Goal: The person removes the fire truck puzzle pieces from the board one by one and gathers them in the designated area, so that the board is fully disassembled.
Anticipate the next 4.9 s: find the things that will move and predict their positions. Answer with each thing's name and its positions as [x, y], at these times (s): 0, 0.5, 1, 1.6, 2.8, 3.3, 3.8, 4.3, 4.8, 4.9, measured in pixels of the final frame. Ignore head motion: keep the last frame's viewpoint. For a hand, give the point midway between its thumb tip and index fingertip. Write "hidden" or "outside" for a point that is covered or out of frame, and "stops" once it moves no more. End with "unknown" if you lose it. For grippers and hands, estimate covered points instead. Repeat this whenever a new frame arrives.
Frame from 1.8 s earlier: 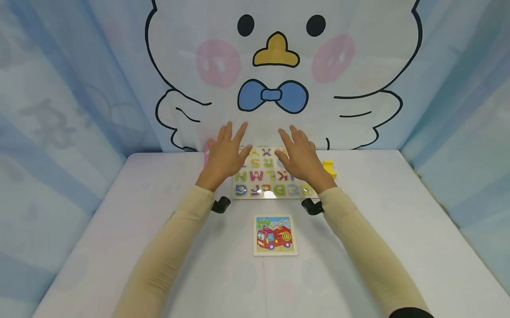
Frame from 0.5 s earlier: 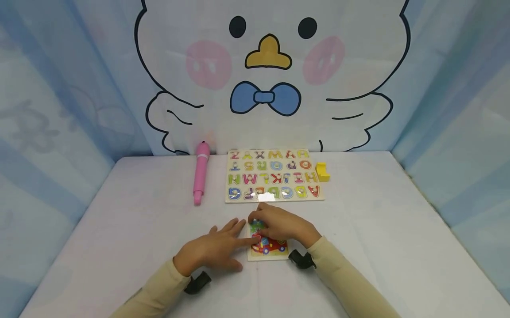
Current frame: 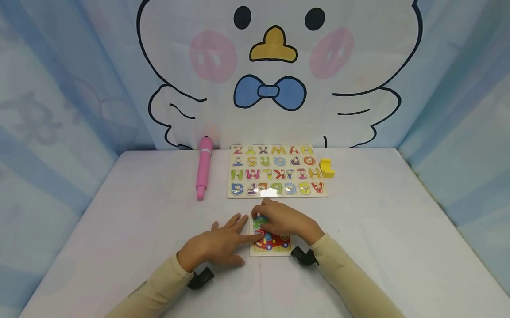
green and blue corner puzzle piece: [258, 223] [258, 223] [258, 223] [258, 223] [258, 222] [257, 222] [258, 223] [280, 203] [300, 211] [300, 211]
right hand: [257, 223] [259, 223] [259, 223] [258, 221] [259, 220] [256, 221] [256, 223] [278, 204] [301, 209] [300, 209]

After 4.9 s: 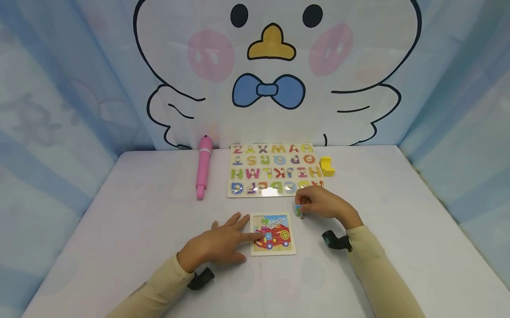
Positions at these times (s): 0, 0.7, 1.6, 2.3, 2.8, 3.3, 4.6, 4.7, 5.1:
right hand: [300, 208] [297, 207] [296, 206] [267, 221] stops

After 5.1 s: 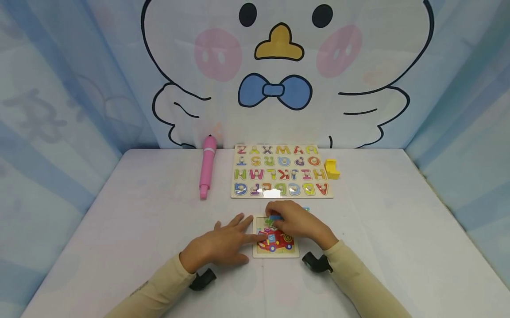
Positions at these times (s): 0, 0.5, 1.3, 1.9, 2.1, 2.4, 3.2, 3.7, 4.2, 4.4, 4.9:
blue puzzle piece with green tab: [273, 220] [271, 220] [303, 207] [320, 210] stops
right hand: [271, 221] [270, 221] [305, 207] [322, 210] [322, 211] [321, 209] [318, 209] [318, 209] [318, 208] [309, 206] [278, 226]

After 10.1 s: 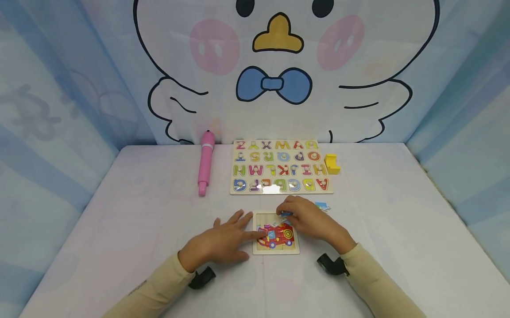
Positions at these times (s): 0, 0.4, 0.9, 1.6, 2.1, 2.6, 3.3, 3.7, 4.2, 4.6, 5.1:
blue puzzle piece with ladder and red tab: [285, 216] [298, 209] [335, 202] [335, 208] [333, 208] [332, 208] [332, 208] [333, 208] stops
right hand: [282, 216] [297, 207] [334, 199] [335, 204] [334, 204] [333, 206] [330, 203] [297, 203] [268, 227] stops

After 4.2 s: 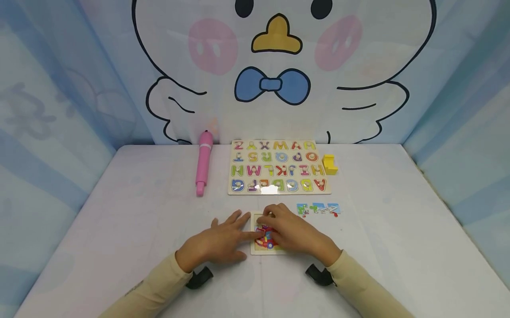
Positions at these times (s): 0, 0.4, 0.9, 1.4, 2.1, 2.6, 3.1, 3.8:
red truck windshield puzzle piece: [260, 230] [260, 230] [260, 230] [260, 232] [260, 232] [260, 232] [279, 215] [305, 223]
right hand: [266, 227] [265, 228] [263, 228] [264, 227] [261, 229] [262, 229] [282, 216] [306, 220]

